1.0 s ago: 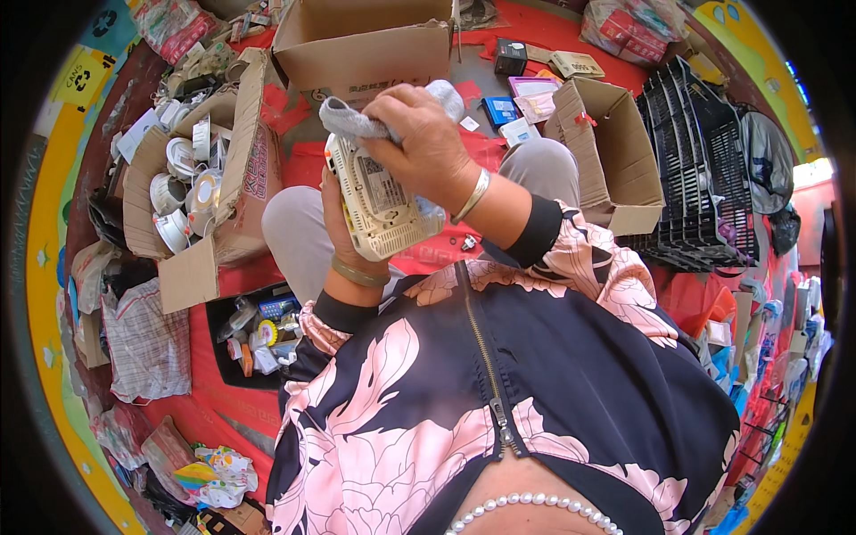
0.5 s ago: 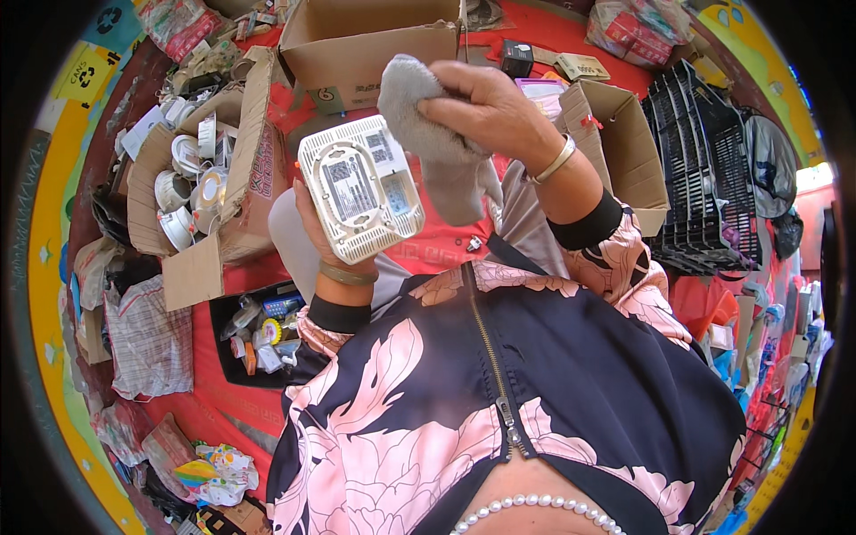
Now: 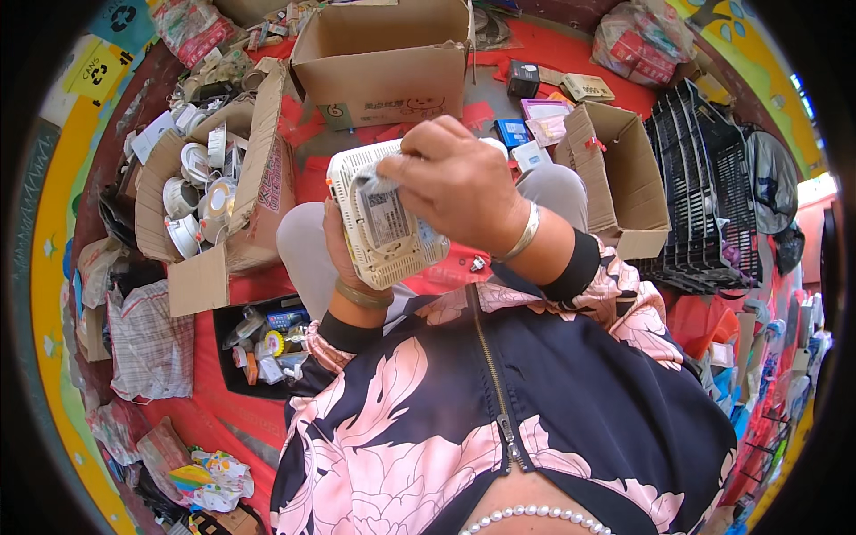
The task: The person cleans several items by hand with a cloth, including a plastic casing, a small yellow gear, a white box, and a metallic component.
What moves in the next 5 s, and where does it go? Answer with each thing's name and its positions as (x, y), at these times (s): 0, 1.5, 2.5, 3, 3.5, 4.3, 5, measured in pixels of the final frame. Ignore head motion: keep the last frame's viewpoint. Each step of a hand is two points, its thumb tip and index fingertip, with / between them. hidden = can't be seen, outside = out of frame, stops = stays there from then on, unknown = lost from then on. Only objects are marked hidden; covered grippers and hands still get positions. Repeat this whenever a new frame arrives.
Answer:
white plastic router casing: (385, 214) (350, 205) (348, 178) (358, 181) (383, 188) (430, 218) (408, 244)
grey cleaning cloth: (448, 167) (510, 150) (338, 248) (350, 246) (482, 107) (416, 183) (410, 217)
left hand: (318, 204)/(368, 165) (280, 199)/(339, 150) (306, 211)/(349, 173) (342, 215)/(380, 183) (402, 246)/(351, 153) (442, 259)/(420, 190) (421, 241)/(408, 190)
right hand: (412, 181)/(393, 169) (527, 88)/(509, 84) (375, 271)/(334, 215) (370, 223)/(355, 159) (514, 101)/(446, 84) (414, 125)/(398, 126) (391, 176)/(378, 156)

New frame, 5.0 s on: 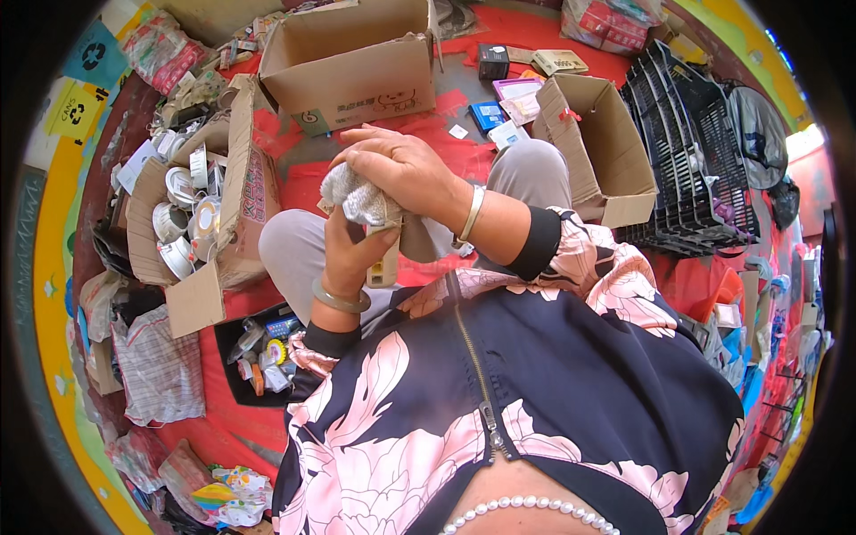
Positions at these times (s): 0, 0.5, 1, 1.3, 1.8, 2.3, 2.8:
white plastic router casing: (380, 234) (354, 206) (368, 154) (407, 102) (405, 117) (377, 131) (402, 91)
grey cleaning cloth: (374, 207) (421, 196) (412, 224) (416, 208) (388, 179) (366, 181) (431, 177)
left hand: (391, 230)/(374, 182) (321, 219)/(346, 175) (307, 186)/(347, 162) (395, 221)/(400, 208) (347, 175)/(340, 142) (331, 158)/(318, 140) (399, 216)/(383, 184)
right hand: (351, 170)/(338, 153) (393, 134)/(371, 147) (412, 115)/(370, 130) (448, 83)/(411, 88) (445, 100)/(415, 100) (419, 116)/(375, 119) (451, 74)/(405, 82)

